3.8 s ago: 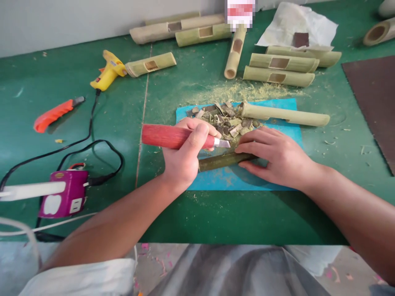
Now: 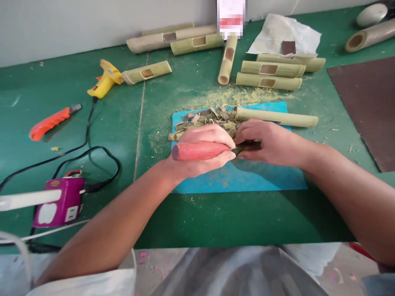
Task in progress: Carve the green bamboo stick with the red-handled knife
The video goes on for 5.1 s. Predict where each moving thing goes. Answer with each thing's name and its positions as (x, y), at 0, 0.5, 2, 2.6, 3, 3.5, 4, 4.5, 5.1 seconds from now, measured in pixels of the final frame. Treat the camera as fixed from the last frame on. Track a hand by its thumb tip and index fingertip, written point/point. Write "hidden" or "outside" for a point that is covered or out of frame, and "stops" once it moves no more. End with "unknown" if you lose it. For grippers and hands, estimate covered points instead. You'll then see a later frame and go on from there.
red-handled carving knife: (204, 150) (201, 149) (220, 219) (218, 209) (215, 199) (209, 167) (208, 215) (203, 232) (196, 197)
dark green bamboo stick: (238, 148) (237, 150) (227, 162) (228, 157) (231, 153) (239, 149) (230, 159) (228, 165) (233, 165)
left hand: (234, 153)/(234, 152) (231, 151)/(233, 154) (241, 194)/(237, 191) (241, 187)/(243, 182) (243, 183)/(243, 175) (239, 160)/(239, 156) (242, 197)/(238, 188) (241, 208)/(233, 200) (231, 178)/(230, 172)
right hand: (240, 153)/(238, 154) (241, 156)/(237, 153) (249, 161)/(247, 161) (245, 157)/(244, 159) (244, 157)/(241, 158) (241, 155)/(236, 152) (245, 161)/(241, 157) (245, 159)/(240, 158) (244, 165)/(239, 158)

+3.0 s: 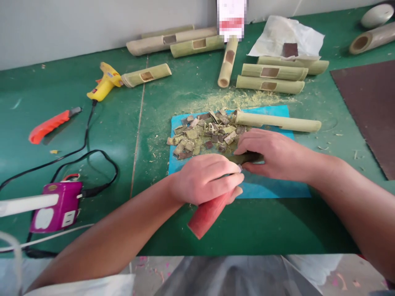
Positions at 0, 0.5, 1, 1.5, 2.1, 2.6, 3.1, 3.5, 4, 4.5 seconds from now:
red-handled carving knife: (214, 207) (208, 175) (206, 225) (201, 244) (193, 207) (195, 207) (197, 207) (200, 202) (199, 180) (197, 181)
dark green bamboo stick: (231, 159) (239, 154) (229, 164) (228, 171) (233, 170) (234, 174) (234, 167) (234, 159) (233, 157) (231, 155)
left hand: (243, 191)/(243, 183) (239, 167)/(239, 163) (242, 206)/(237, 196) (240, 218)/(232, 209) (230, 187)/(229, 180) (231, 188)/(229, 181) (233, 189)/(231, 181) (235, 185)/(233, 176) (233, 176)/(233, 158) (230, 173)/(230, 160)
right hand: (244, 162)/(241, 164) (241, 160)/(236, 157) (245, 167)/(241, 162) (245, 165)/(240, 164) (244, 171)/(239, 164) (247, 175)/(241, 169) (244, 169)/(239, 164) (245, 160)/(240, 157) (248, 156)/(238, 154) (244, 155)/(236, 151)

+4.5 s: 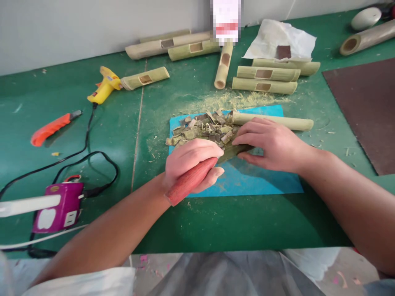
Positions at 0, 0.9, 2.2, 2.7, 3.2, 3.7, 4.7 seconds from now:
red-handled carving knife: (194, 178) (199, 186) (206, 220) (206, 225) (207, 225) (206, 219) (205, 195)
dark green bamboo stick: (227, 154) (232, 158) (226, 166) (228, 168) (227, 169) (226, 165) (236, 157)
left hand: (226, 170)/(226, 157) (229, 182)/(228, 167) (236, 210)/(234, 192) (239, 214)/(233, 198) (238, 212)/(234, 197) (237, 208)/(233, 191) (236, 191)/(238, 178)
right hand: (240, 153)/(233, 150) (241, 162)/(234, 157) (238, 165)/(240, 165) (240, 168)/(239, 164) (240, 165)/(239, 165) (237, 165)/(237, 162) (238, 161)/(240, 160)

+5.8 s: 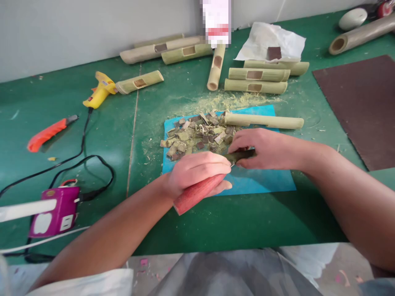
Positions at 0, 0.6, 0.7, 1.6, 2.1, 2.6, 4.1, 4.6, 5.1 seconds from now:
red-handled carving knife: (202, 189) (200, 168) (200, 164) (198, 149) (194, 152) (187, 156) (195, 170) (187, 167) (199, 171)
dark green bamboo stick: (231, 158) (233, 154) (234, 153) (235, 152) (232, 154) (227, 155) (227, 172) (224, 161) (230, 158)
left hand: (232, 189)/(234, 175) (230, 165)/(229, 162) (228, 161)/(228, 159) (228, 149)/(227, 155) (224, 149)/(220, 156) (218, 149)/(209, 160) (226, 169)/(226, 166) (217, 160)/(217, 155) (229, 171)/(226, 162)
right hand: (240, 162)/(232, 162) (238, 160)/(236, 161) (239, 160)/(236, 159) (236, 159)/(238, 155) (236, 160)/(238, 154) (236, 161)/(236, 154) (238, 176)/(237, 169) (242, 163)/(238, 159) (239, 158)/(236, 157)

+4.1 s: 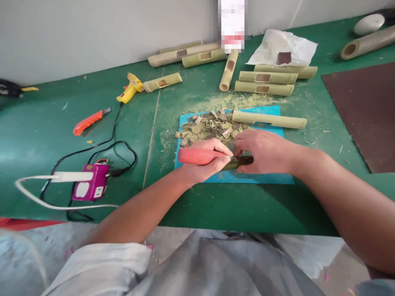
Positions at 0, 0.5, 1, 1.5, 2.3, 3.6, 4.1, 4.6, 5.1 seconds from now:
red-handled carving knife: (203, 156) (197, 153) (206, 157) (207, 153) (207, 147) (197, 145) (196, 144) (205, 146) (207, 148)
dark green bamboo stick: (231, 164) (229, 153) (234, 151) (236, 148) (237, 147) (229, 148) (229, 149) (233, 149) (237, 147)
left hand: (230, 157)/(230, 156) (222, 149)/(223, 146) (232, 159)/(231, 152) (232, 154)/(231, 149) (232, 149)/(233, 145) (224, 143)/(218, 150) (225, 139)/(218, 147) (233, 149)/(230, 144) (232, 148)/(232, 147)
right hand: (241, 168)/(240, 161) (245, 156)/(242, 153) (243, 151)/(241, 151) (240, 150)/(240, 152) stops

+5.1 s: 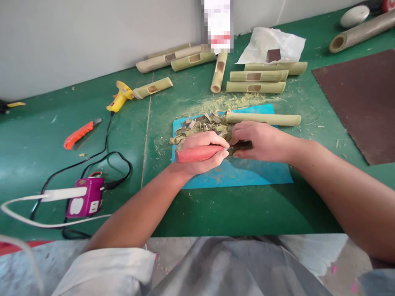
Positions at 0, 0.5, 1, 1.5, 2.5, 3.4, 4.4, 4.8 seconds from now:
red-handled carving knife: (202, 153) (201, 150) (190, 150) (186, 152) (184, 154) (183, 151) (185, 149) (191, 146)
dark green bamboo stick: (233, 149) (233, 149) (225, 151) (223, 152) (223, 158) (221, 156) stops
left hand: (228, 151)/(228, 150) (225, 148)/(226, 150) (217, 147)/(211, 155) (214, 145)/(209, 153) (216, 143)/(213, 150) (213, 141)/(211, 149) (214, 139)/(211, 148) (219, 137)/(213, 146)
right hand: (235, 153)/(236, 152) (234, 153)/(236, 152) (235, 153)/(235, 151) (235, 153)/(236, 151) (234, 161)/(232, 154) (229, 161)/(230, 153) stops

